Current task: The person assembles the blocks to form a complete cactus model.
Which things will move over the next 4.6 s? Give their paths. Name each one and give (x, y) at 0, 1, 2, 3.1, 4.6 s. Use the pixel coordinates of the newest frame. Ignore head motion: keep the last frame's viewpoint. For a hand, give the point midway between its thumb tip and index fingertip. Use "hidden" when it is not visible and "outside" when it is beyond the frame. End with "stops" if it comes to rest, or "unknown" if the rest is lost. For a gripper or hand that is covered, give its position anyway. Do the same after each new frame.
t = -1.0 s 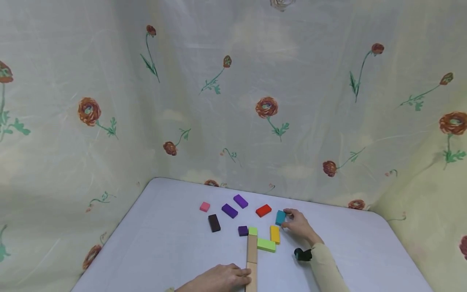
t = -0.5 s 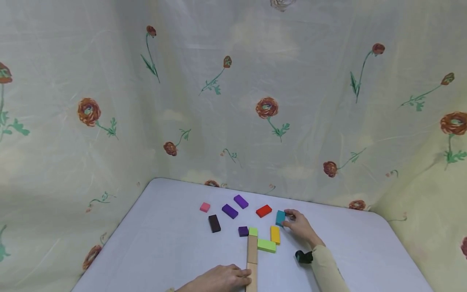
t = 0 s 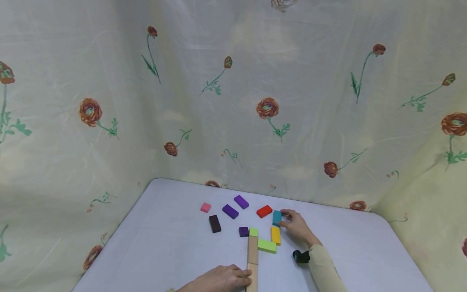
left hand: (254, 284) (254, 285) (254, 285) (256, 281) (267, 204)
right hand: (281, 212) (280, 215) (281, 214) (278, 221) (279, 222)

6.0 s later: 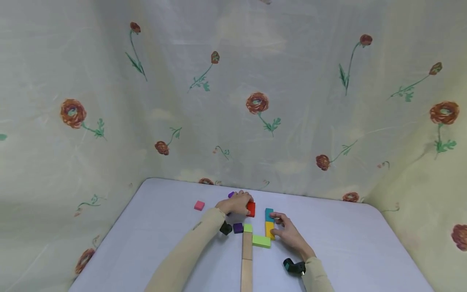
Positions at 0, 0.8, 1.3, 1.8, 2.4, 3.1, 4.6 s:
left hand: (255, 203) (253, 210) (252, 211) (253, 210) (235, 201) (230, 204) (231, 205)

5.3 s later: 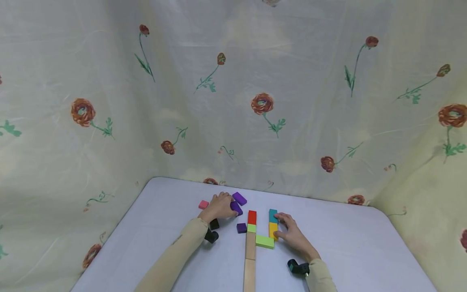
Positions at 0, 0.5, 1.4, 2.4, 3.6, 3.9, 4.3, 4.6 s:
dark purple rectangular block: (236, 208) (240, 204) (250, 202) (253, 205) stops
left hand: (241, 203) (244, 200) (253, 197) (256, 199) (252, 204) (248, 211) (245, 219) (245, 221)

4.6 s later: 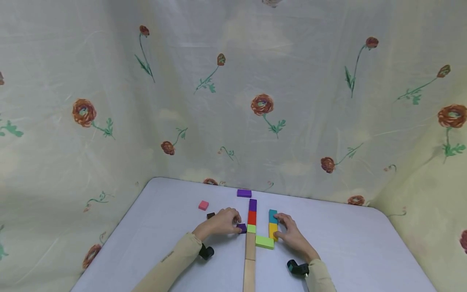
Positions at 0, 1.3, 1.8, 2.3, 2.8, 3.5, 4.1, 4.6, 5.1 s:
small dark purple square block: (242, 229) (246, 210) (249, 197) (251, 195) (253, 194) (258, 197) (255, 196) stops
left hand: (245, 222) (249, 207) (252, 195) (255, 193) (256, 192) (260, 192) (258, 194) (256, 195) (252, 195)

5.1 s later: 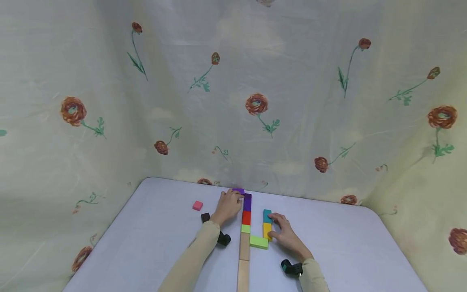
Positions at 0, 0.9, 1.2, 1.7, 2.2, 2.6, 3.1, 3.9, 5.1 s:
bright purple rectangular block: (238, 191) (234, 195) (232, 200) (232, 207) (231, 209) (229, 212) (230, 215) (234, 220) (234, 219)
left hand: (246, 194) (237, 199) (236, 210) (234, 208) (231, 207) (231, 207) (232, 210) (236, 214) (236, 213)

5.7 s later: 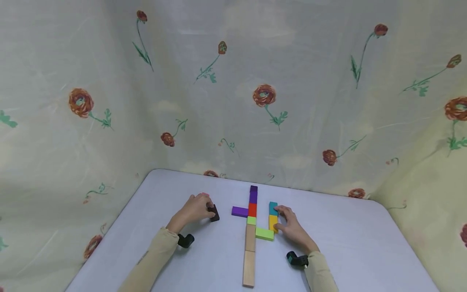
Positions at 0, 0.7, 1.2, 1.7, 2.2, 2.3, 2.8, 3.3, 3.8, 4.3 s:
dark brown rectangular block: (213, 213) (213, 212) (217, 208) (223, 201) (229, 199) (230, 200) (232, 200) stops
left hand: (221, 207) (220, 207) (223, 202) (229, 195) (234, 193) (235, 193) (238, 195) (238, 195) (232, 193) (218, 190)

